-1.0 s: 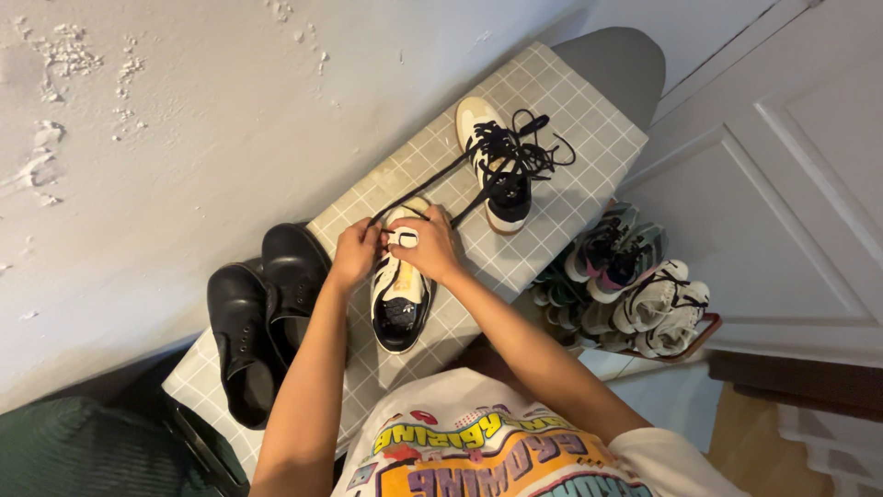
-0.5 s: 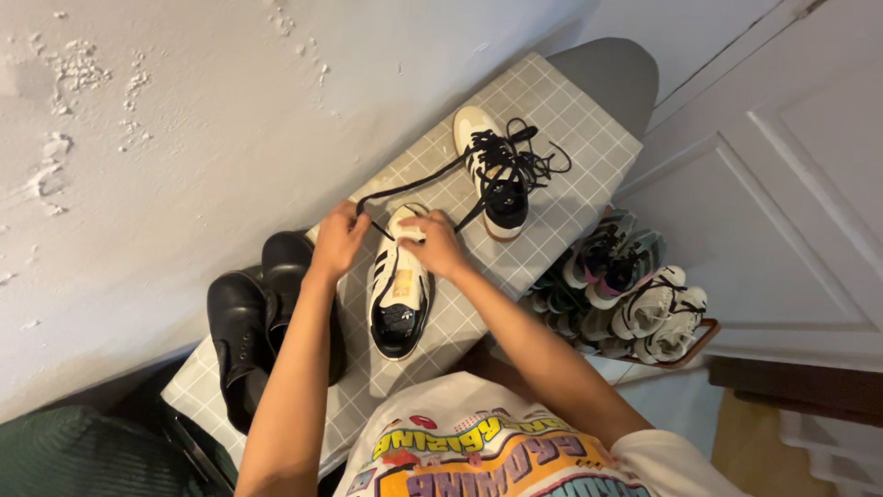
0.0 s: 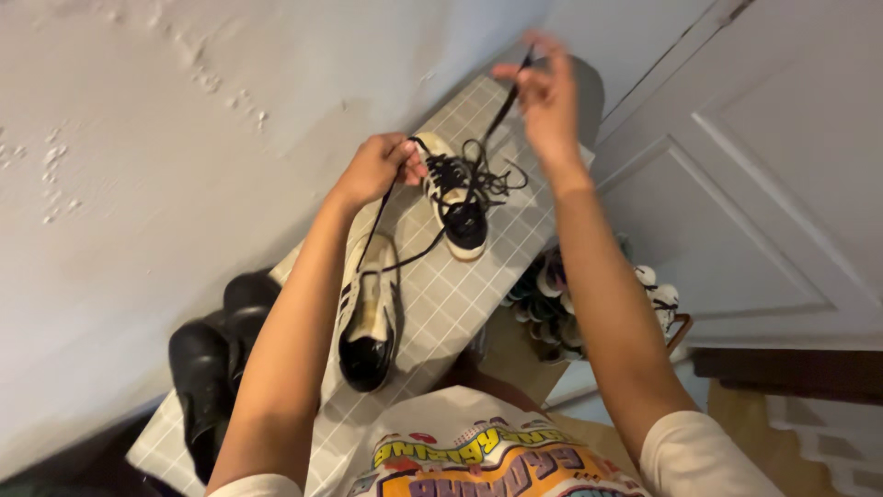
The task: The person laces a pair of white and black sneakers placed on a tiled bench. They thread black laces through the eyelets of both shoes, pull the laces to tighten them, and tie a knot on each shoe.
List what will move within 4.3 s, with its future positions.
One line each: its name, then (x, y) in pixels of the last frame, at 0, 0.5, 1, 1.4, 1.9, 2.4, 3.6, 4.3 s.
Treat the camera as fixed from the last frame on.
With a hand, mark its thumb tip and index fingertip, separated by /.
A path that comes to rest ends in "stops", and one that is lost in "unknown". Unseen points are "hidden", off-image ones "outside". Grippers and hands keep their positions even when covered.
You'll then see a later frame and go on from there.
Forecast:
black shoelace: (439, 237) (481, 175) (481, 128) (481, 104) (479, 112) (427, 202) (391, 224) (384, 230)
left hand: (411, 144)/(414, 163) (481, 75)/(482, 99) outside/(523, 17) outside outside (421, 45)/(419, 68) (354, 224)/(362, 237) (299, 203)/(299, 201)
right hand: (522, 70)/(532, 40) (651, 3)/outside outside outside outside (475, 104)/(478, 105) (380, 258)/(389, 256) (401, 195)/(391, 185)

